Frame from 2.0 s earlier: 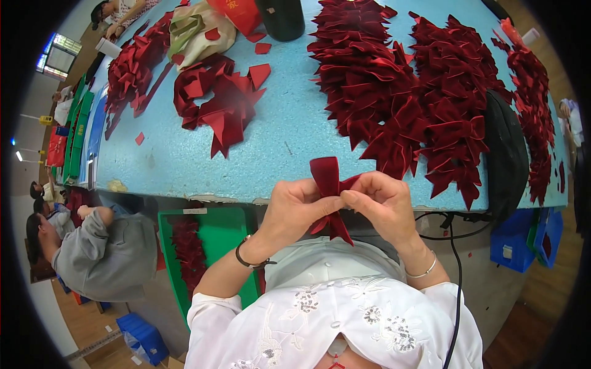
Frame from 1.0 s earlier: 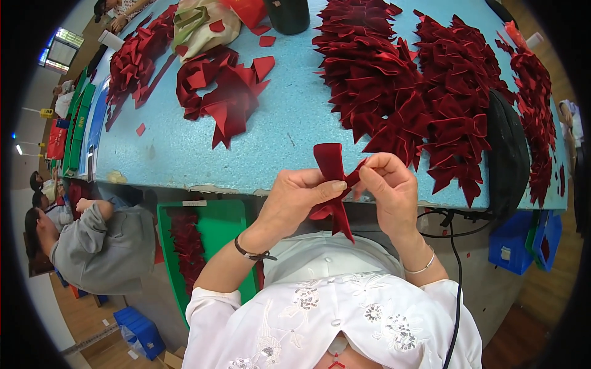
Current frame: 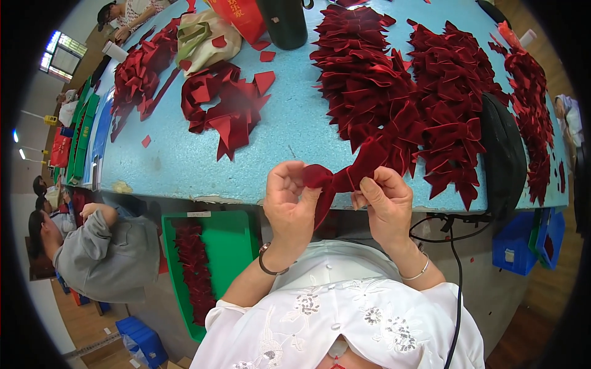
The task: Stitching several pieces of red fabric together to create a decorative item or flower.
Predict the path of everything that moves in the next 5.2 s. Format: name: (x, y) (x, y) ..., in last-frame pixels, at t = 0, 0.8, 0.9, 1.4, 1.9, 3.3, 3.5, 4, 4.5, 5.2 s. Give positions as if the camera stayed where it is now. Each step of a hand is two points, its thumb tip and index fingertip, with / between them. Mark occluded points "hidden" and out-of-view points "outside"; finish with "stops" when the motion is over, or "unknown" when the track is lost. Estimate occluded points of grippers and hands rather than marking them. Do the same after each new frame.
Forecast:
dark red velvet ribbon bow: (341, 182) (341, 176) (340, 175) (341, 185) (345, 187) (339, 198) (339, 198) (340, 201) (347, 207) (340, 203)
left hand: (317, 179)/(297, 161) (307, 178)/(293, 161) (311, 179)/(294, 159) (320, 194)/(316, 176) (321, 192)/(322, 178) (340, 202)/(346, 193) (339, 201)/(343, 192) (343, 205)/(344, 197) (328, 196)/(327, 180) (335, 200)/(336, 181)
right hand: (364, 181)/(366, 183) (370, 168)/(369, 161) (369, 168)/(369, 160) (367, 173)/(365, 160) (373, 167)/(370, 158) (354, 183)/(353, 171) (355, 181)/(351, 176) (355, 180)/(355, 175) (353, 190)/(355, 191) (347, 191)/(350, 193)

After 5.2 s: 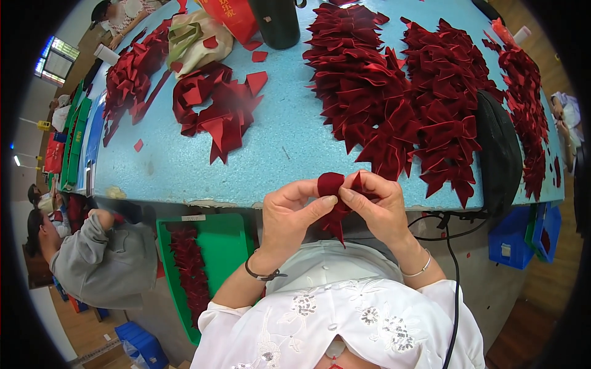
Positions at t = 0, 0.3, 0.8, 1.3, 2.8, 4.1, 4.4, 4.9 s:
dark red velvet ribbon bow: (337, 205) (336, 203) (340, 195) (340, 191) (344, 196) (353, 185) (353, 181) (353, 178)
left hand: (331, 202)/(332, 183) (330, 196)/(332, 178) (324, 191)/(327, 181) (310, 187)/(300, 167) (321, 188)/(322, 171) (332, 171)/(323, 152) (331, 165)/(323, 147) (323, 163)/(315, 148)
right hand: (344, 192)/(347, 194) (343, 193)/(345, 193) (345, 194)/(343, 182) (340, 194)/(338, 182) (345, 201)/(343, 188) (350, 193)/(351, 180) (353, 186)/(351, 174) (355, 181)/(352, 170)

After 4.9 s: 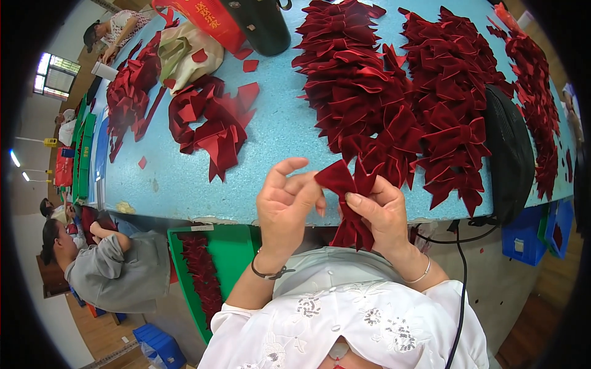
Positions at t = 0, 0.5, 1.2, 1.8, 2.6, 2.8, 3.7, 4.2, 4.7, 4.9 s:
dark red velvet ribbon bow: (349, 196) (341, 204) (346, 212) (348, 205) (346, 205) (342, 209) (344, 210) (346, 211) (342, 211) (339, 213)
left hand: (315, 184)/(308, 167) (328, 211)/(322, 183) (334, 217)/(333, 214) (302, 194)/(300, 178) (303, 182)/(299, 175) (329, 204)/(324, 195) (334, 216)/(333, 201) (335, 217)/(332, 201) (303, 205)/(305, 202) (314, 197)/(312, 186)
right hand: (351, 200)/(348, 186) (344, 209)/(342, 194) (348, 218)/(347, 202) (349, 210)/(350, 196) (345, 209)/(344, 196) unknown

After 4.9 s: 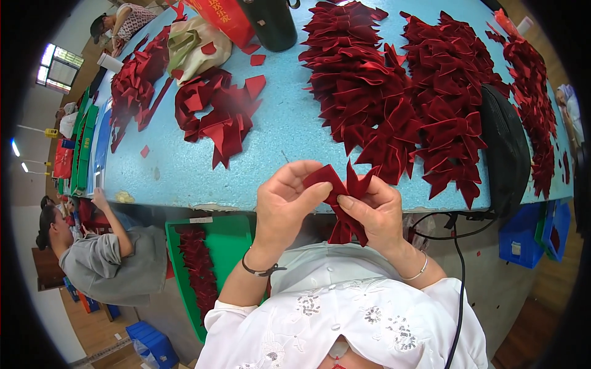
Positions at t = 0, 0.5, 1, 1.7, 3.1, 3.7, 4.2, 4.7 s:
dark red velvet ribbon bow: (341, 196) (351, 186) (352, 191) (356, 191) stops
left hand: (317, 179)/(315, 170) (322, 190)/(319, 177) (327, 212)/(329, 200) (327, 214)/(327, 202) (322, 195)/(319, 187) (319, 191)/(316, 185) (326, 200)/(331, 192) (325, 193)/(320, 179)
right hand: (342, 197)/(342, 188) (356, 179)/(352, 168) (360, 177)/(352, 168) (368, 177)/(363, 165) (342, 188)/(342, 180) (354, 178)/(354, 175) (352, 178)/(352, 174) (341, 193)/(347, 187)

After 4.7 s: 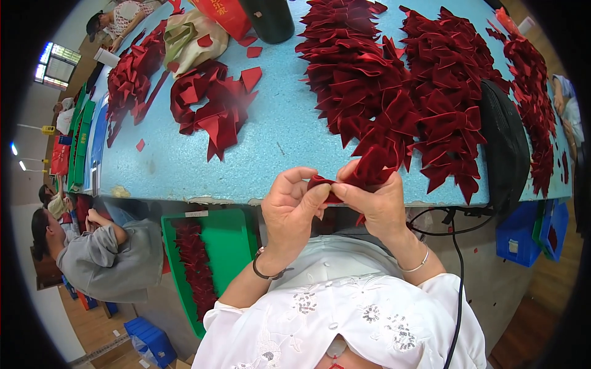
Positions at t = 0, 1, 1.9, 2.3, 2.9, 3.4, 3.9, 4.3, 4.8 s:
dark red velvet ribbon bow: (356, 180) (331, 197) (326, 199) (327, 203) (320, 204) (318, 209) (306, 186) (310, 186) (313, 183)
left hand: (321, 185)/(317, 171) (321, 202)/(318, 181) (325, 194)/(328, 183) (329, 201)/(332, 190) (323, 203)/(325, 197) (325, 205)/(328, 200) (307, 178)/(309, 180) (312, 188)/(311, 181) (312, 181)/(308, 178)
right hand: (337, 186)/(344, 179) (337, 196)/(337, 172) (336, 185)/(339, 178) (330, 185)/(331, 185) (361, 153)/(357, 145) (328, 191)/(329, 185) (332, 197)/(333, 185) (328, 195)/(332, 182) (325, 193)/(331, 182)

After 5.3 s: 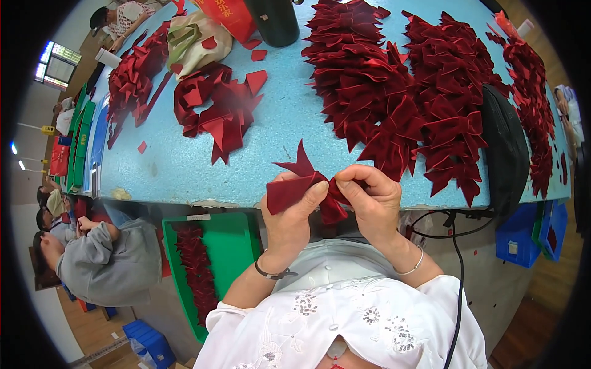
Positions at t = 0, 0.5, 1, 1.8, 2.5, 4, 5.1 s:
dark red velvet ribbon bow: (319, 186) (315, 184) (314, 190) (325, 207) (331, 201) (302, 165) (317, 181)
left hand: (319, 182)/(313, 179) (316, 182)/(310, 170) (312, 187)/(308, 174) (331, 203)/(333, 188) (338, 201)/(338, 186) (294, 173)/(291, 155) (289, 171)/(275, 155)
right hand: (339, 181)/(341, 172) (354, 168)/(358, 154) (348, 180)/(349, 168) (335, 184)/(334, 182) (338, 175)/(339, 176) (313, 165)/(313, 149) (355, 182)/(350, 148)

